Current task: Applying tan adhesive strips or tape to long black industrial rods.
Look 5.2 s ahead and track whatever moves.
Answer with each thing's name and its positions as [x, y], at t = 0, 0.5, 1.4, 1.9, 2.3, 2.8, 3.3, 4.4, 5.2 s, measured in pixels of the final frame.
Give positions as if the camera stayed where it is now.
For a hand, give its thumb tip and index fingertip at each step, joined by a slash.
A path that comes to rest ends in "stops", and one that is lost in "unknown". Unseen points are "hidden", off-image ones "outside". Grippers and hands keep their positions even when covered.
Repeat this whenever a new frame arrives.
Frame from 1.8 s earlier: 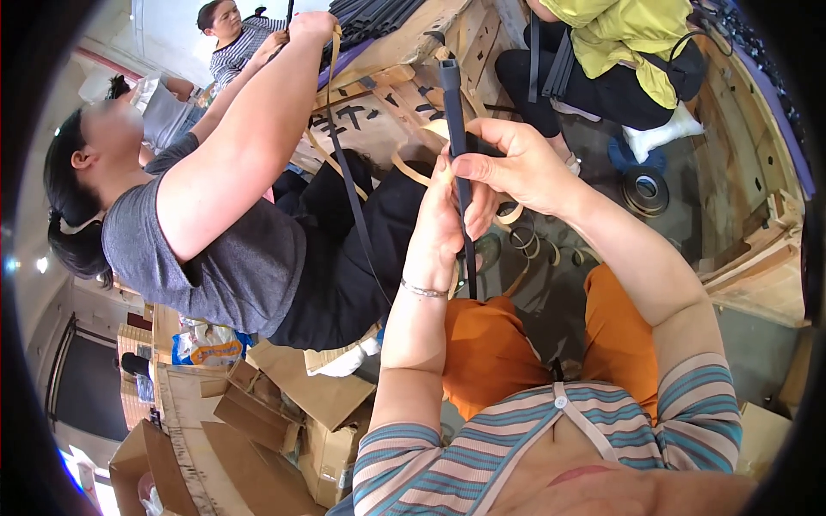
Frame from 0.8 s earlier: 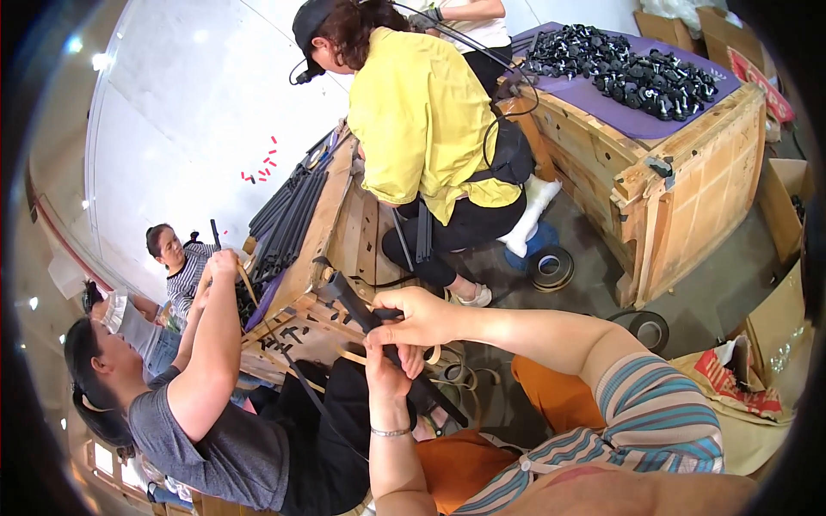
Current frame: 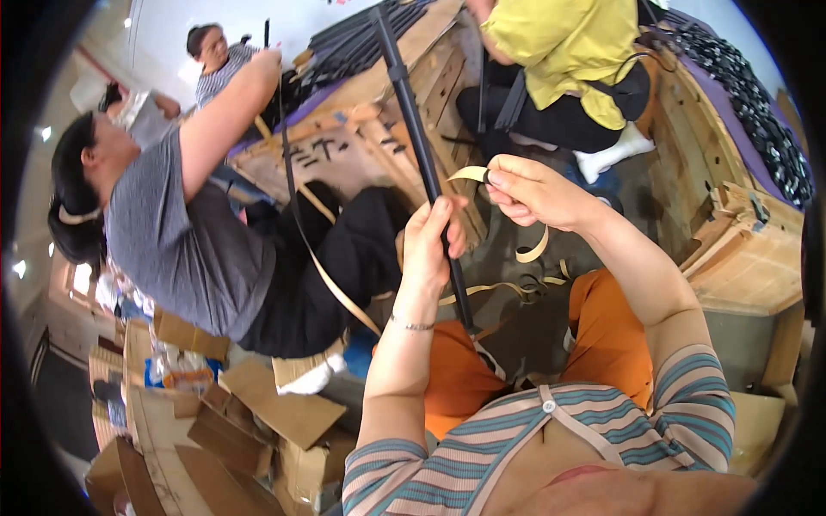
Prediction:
long black rod: [425, 161] [401, 195] [445, 178] [447, 175] [448, 175] [448, 176] [446, 176] [449, 189] [448, 191]
black adhesive strip with tan backing: [485, 175] [455, 227] [475, 182] [474, 182] [484, 181] [475, 183] [474, 178] [465, 178] [475, 174]
left hand: [441, 197]/[464, 201] [441, 215]/[441, 227] [441, 223]/[458, 243] [444, 221]/[459, 242] unknown
right hand: [491, 174]/[495, 191] [463, 235]/[476, 241] [465, 181]/[476, 188] [462, 179]/[478, 189] [462, 181]/[477, 188] [460, 181]/[472, 189] [459, 175]/[474, 183] [464, 173]/[472, 185] [457, 168]/[473, 178]

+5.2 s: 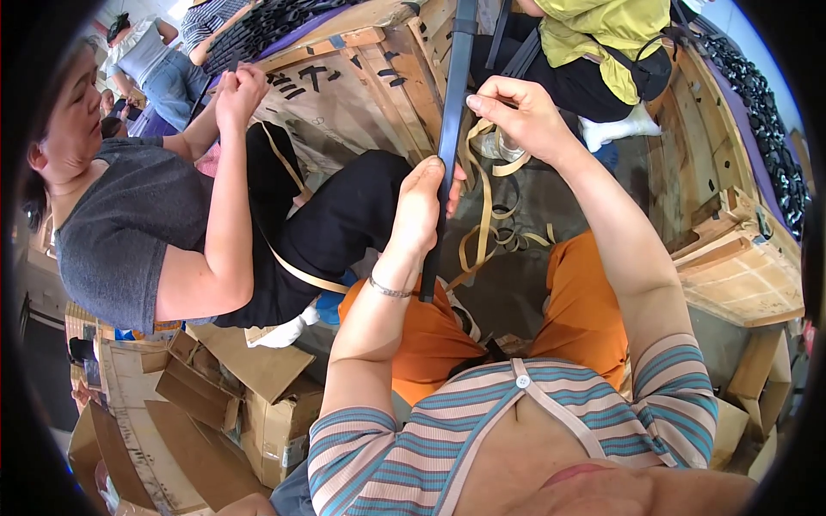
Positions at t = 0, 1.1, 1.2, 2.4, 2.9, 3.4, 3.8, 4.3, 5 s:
long black rod: [452, 126] [458, 140] [458, 141] [463, 155] [456, 144] [434, 115] [437, 114] [395, 125] [396, 124]
black adhesive strip with tan backing: [488, 111] [483, 105] [482, 104] [486, 107] [477, 117] [470, 115] [480, 117] [487, 122] [486, 126]
left hand: [437, 159]/[459, 175] [446, 155]/[467, 175] [447, 156]/[467, 175] [452, 187]/[482, 159] [465, 165]/[467, 161] [433, 150]/[442, 162] [427, 153]/[453, 169] [403, 159]/[417, 155] [394, 151]/[423, 143]
right hand: [469, 102]/[484, 115] [475, 89]/[479, 102] [476, 90]/[479, 103] [478, 87]/[480, 100] [467, 101]/[466, 110] [473, 114]/[476, 127] [482, 116]/[488, 130] [497, 121]/[507, 133] [493, 129]/[510, 140]

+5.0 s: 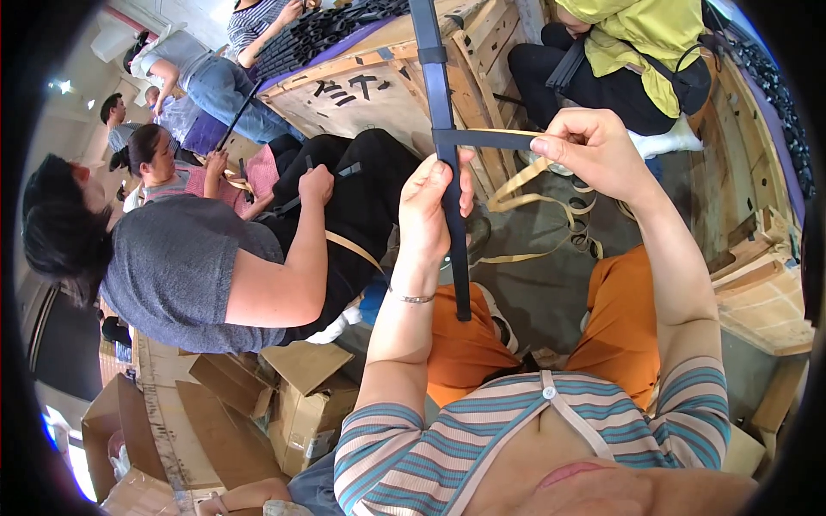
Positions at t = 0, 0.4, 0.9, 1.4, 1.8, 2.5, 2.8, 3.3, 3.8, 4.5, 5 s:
long black rod: [444, 137] [448, 131] [462, 151] [469, 156] [471, 158] [477, 154] [481, 152] [503, 159] [492, 162] [494, 111] [454, 100]
black adhesive strip with tan backing: [529, 142] [534, 131] [530, 150] [495, 159] [482, 154] [453, 125] [462, 124] [478, 122] [465, 122] [538, 133] [510, 185]
left hand: [442, 163]/[469, 155] [448, 152]/[468, 151] [431, 142]/[468, 191] [446, 145]/[476, 199] [442, 156]/[468, 221] [450, 156]/[492, 206] [479, 152]/[501, 196] [485, 152]/[517, 194] [487, 157]/[503, 201] [490, 181]/[491, 188] [477, 160]/[476, 160]
right hand: [535, 145]/[552, 156] [544, 135]/[563, 147] [538, 149]/[557, 161] [494, 162]/[498, 165] [495, 162]/[502, 170] [464, 132]/[455, 151] [466, 140]/[468, 150] [487, 128]/[484, 140] [480, 138]/[480, 146] [547, 119]/[554, 140] [517, 172]/[520, 191]

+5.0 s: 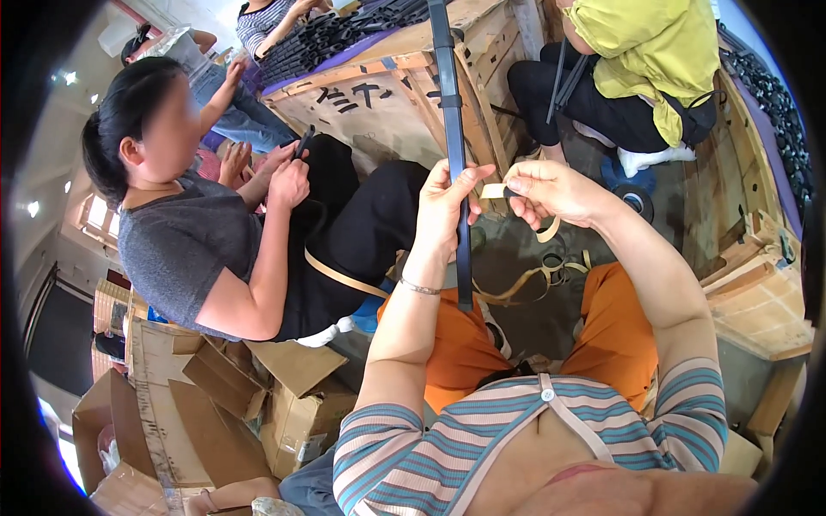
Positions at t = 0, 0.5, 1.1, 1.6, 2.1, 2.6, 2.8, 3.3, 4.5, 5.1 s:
long black rod: [452, 110] [425, 118] [454, 110] [459, 112] [461, 114] [460, 113] [460, 112] [464, 114] [472, 89] [448, 85]
black adhesive strip with tan backing: [503, 191] [498, 198] [505, 174] [488, 184] [487, 185] [486, 187] [486, 188] [484, 189] [487, 163] [507, 163]
left hand: [472, 167]/[471, 167] [456, 161]/[449, 168] [448, 167]/[475, 156] stops
right hand: [510, 178]/[512, 196] [512, 198]/[516, 211] [512, 174]/[514, 185] [479, 184]/[487, 197] [478, 184]/[488, 198] [476, 184]/[486, 199] [475, 186]/[485, 201] [474, 187]/[483, 201] [488, 165]/[491, 172] [515, 162]/[523, 176]

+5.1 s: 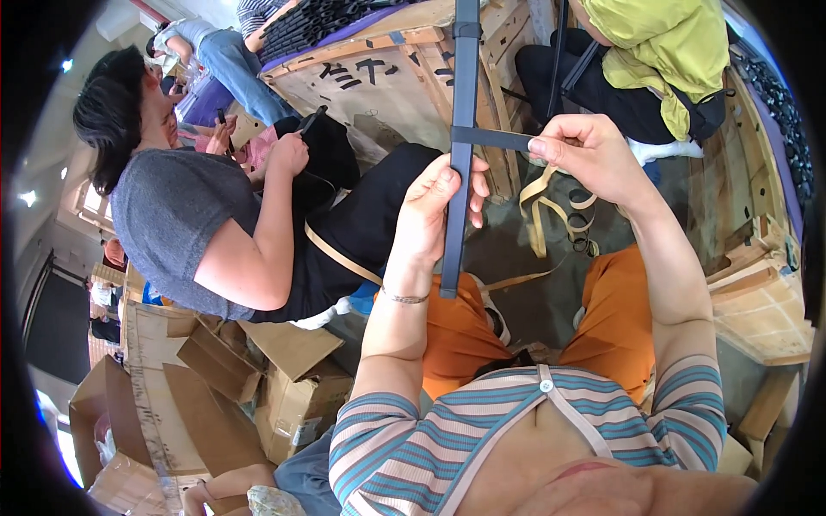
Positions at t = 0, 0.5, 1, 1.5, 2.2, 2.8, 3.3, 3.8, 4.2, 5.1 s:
long black rod: [466, 58] [447, 64] [430, 65] [484, 79] [454, 89] [451, 86] [491, 85] [519, 75] [508, 68] [453, 57]
black adhesive strip with tan backing: [524, 143] [523, 150] [522, 152] [504, 170] [492, 171] [485, 150] [510, 153] [538, 115] [541, 114] [534, 145]
left hand: [451, 165]/[482, 162] [462, 172]/[470, 173] [423, 166]/[454, 156] [454, 165]/[480, 175] [449, 164]/[471, 193] [433, 166]/[466, 212] [465, 165]/[488, 219] [491, 176]/[530, 205] [501, 186]/[506, 198] [503, 179]/[497, 163]
right hand: [533, 143]/[540, 158] [533, 153]/[547, 166] [532, 152]/[553, 168] [504, 178]/[504, 171] [481, 171]/[492, 176] [457, 188]/[460, 173] [485, 183]/[473, 174] [522, 127]/[503, 130] [542, 118]/[532, 119] [535, 140]/[530, 178]

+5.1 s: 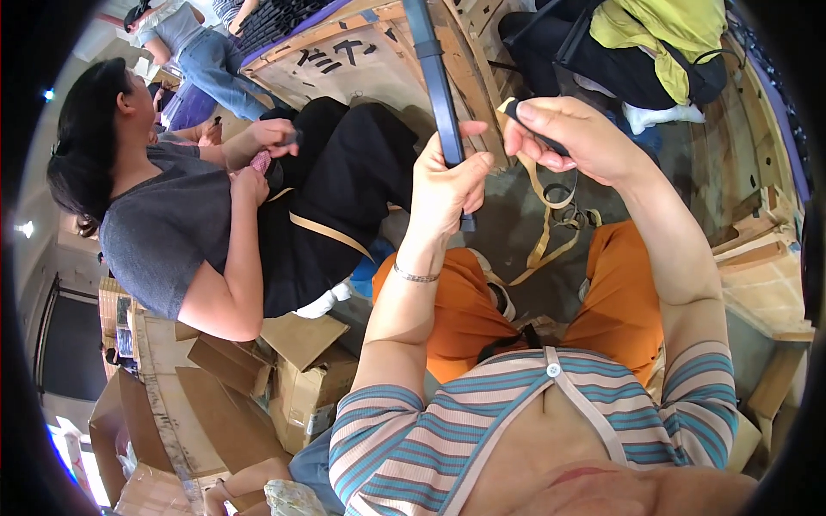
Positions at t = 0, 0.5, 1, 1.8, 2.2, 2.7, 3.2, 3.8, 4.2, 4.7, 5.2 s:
long black rod: [422, 28] [432, 30] [444, 33] [456, 27] [454, 27] [466, 6] [482, 7] outside [421, 16] [354, 28] [382, 27]
black adhesive strip with tan backing: [518, 114] [494, 140] [482, 138] [491, 139] [491, 135] [505, 121] [493, 120] [519, 114] [521, 125] [534, 121] [548, 129]
left hand: [488, 153]/[481, 136] [494, 154]/[486, 156] [463, 157]/[484, 137] [464, 157]/[484, 147] [466, 161]/[485, 149] [485, 148]/[476, 134] [475, 150]/[468, 133] [435, 139]/[460, 123] [457, 146]/[466, 151] [421, 147]/[439, 128] [419, 152]/[441, 131]
right hand: [518, 108]/[516, 150] [500, 130]/[508, 152] [484, 138]/[496, 150] [481, 136]/[488, 148] [475, 135]/[483, 144] [493, 121]/[503, 122] [502, 122]/[515, 135] [531, 113]/[541, 130] [534, 121]/[553, 137] [549, 117]/[569, 131] [565, 128]/[587, 136]

